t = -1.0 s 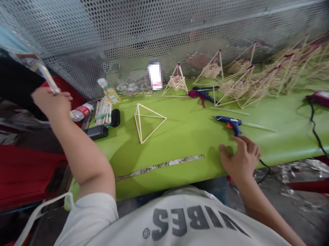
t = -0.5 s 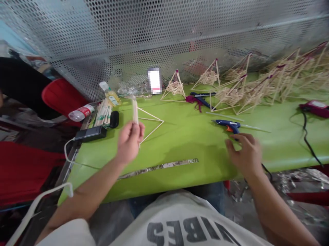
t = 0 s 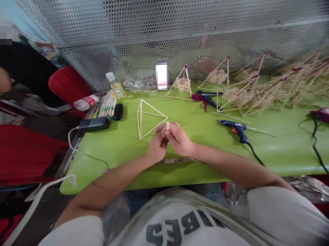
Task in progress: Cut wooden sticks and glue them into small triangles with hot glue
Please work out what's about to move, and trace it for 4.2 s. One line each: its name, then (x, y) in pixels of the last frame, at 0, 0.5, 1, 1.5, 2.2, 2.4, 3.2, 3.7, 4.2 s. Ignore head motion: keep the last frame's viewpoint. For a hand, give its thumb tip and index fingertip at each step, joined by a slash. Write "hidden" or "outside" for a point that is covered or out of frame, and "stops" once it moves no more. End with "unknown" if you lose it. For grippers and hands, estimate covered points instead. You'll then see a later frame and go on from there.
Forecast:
pair of wooden chopsticks: (168, 130) (173, 129) (182, 127) (193, 117) (208, 104) (202, 106) (175, 138) (170, 129) (174, 134)
clear plastic chopstick wrapper: (167, 133) (171, 137) (174, 139) (130, 66) (141, 74) hidden hidden hidden hidden
blue hand cutter: (208, 97) (208, 97) (208, 97) (208, 97) (208, 97) (208, 97) (208, 97) (201, 93) (204, 88)
left hand: (170, 134)/(174, 139) (174, 139)/(174, 146) (176, 141)/(174, 150) (128, 91)/(131, 97) (144, 84)/(142, 79) (145, 75)/(140, 69) (178, 143)/(178, 145) (175, 137)/(176, 140) (175, 141)/(177, 143)
right hand: (164, 132)/(163, 139) (175, 119)/(171, 123) (200, 103)/(193, 111) unknown

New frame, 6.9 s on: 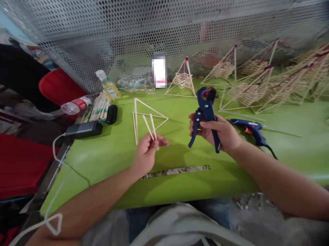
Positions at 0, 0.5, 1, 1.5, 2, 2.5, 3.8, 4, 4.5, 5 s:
pair of wooden chopsticks: (152, 131) (156, 128) (165, 136) (170, 134) (168, 133) (170, 130) (173, 131) (173, 130) (160, 125) (163, 124)
blue hand cutter: (205, 113) (193, 127) (183, 134) (179, 139) (180, 137) (178, 140) (178, 141) (177, 141) (169, 131) (172, 129)
left hand: (160, 140)/(163, 141) (163, 142)/(164, 146) (166, 147)/(170, 148) (170, 148)/(172, 148) (170, 146)/(172, 145) (171, 147)/(174, 145) (169, 146)/(172, 147) (169, 143)/(170, 149) (167, 135)/(170, 140) (168, 137)/(169, 138)
right hand: (198, 124)/(192, 117) (185, 138)/(182, 130) (189, 141)/(182, 129) (187, 144)/(181, 136) (189, 143)/(182, 131) (189, 145)/(183, 137) (182, 146)/(192, 148) (183, 146)/(188, 144) (180, 134)/(180, 129) (183, 130)/(183, 128)

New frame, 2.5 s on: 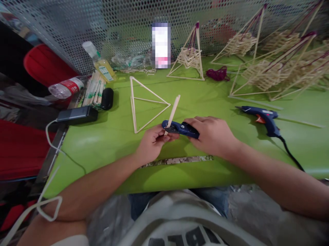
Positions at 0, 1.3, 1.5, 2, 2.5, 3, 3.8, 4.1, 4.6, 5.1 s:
pair of wooden chopsticks: (172, 118) (175, 118) (175, 117) (160, 111) (164, 110) (164, 109) (165, 109) (164, 109) (160, 108) (159, 108)
blue hand cutter: (180, 128) (180, 130) (179, 130) (170, 119) (174, 117) (173, 117) (172, 117) (169, 120) (169, 117) (169, 122)
left hand: (172, 137)/(175, 134) (170, 135)/(174, 136) (170, 131)/(171, 138) (168, 122)/(171, 128) (169, 125)/(170, 126) (169, 124)/(171, 125) (171, 128)/(168, 118) unknown
right hand: (192, 134)/(185, 125) (184, 135)/(195, 137) (185, 135)/(191, 133) (183, 122)/(183, 116) (186, 117)/(187, 115) (188, 118)/(185, 113) (181, 120)/(188, 118) (172, 122)/(180, 123) (170, 119)/(177, 118) (171, 127)/(177, 121)

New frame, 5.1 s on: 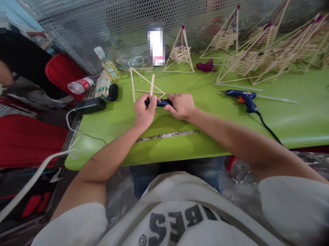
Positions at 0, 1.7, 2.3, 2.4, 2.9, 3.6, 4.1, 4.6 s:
pair of wooden chopsticks: (152, 90) hidden (144, 76) (146, 76) (149, 84) (169, 103) stops
blue hand cutter: (161, 103) (171, 94) (179, 91) stops
short cut wooden sticks: hidden (160, 113) (160, 113) (160, 113) (166, 97) (170, 99) stops
right hand: (162, 105)/(170, 105) (179, 87)/(188, 93) (178, 94)/(186, 84) (170, 99)/(176, 91) (162, 105)/(168, 113) (167, 107)/(171, 106) (167, 107)/(173, 109) (169, 105)/(172, 109)

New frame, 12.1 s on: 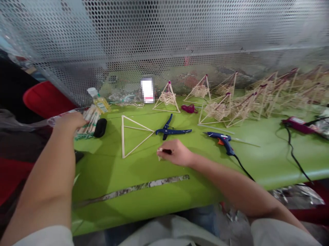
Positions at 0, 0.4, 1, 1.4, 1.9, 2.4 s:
pair of wooden chopsticks: (160, 153) (160, 155) (165, 150) (170, 161) (168, 166) (168, 166)
wrapped pair of wooden chopsticks: hidden hidden hidden (138, 143) (163, 144) (169, 147)
right hand: (157, 154)/(161, 159) (156, 154)/(163, 159) (161, 148)/(169, 152) (163, 156)/(169, 156) (154, 152)/(156, 148) (185, 129)/(167, 134)

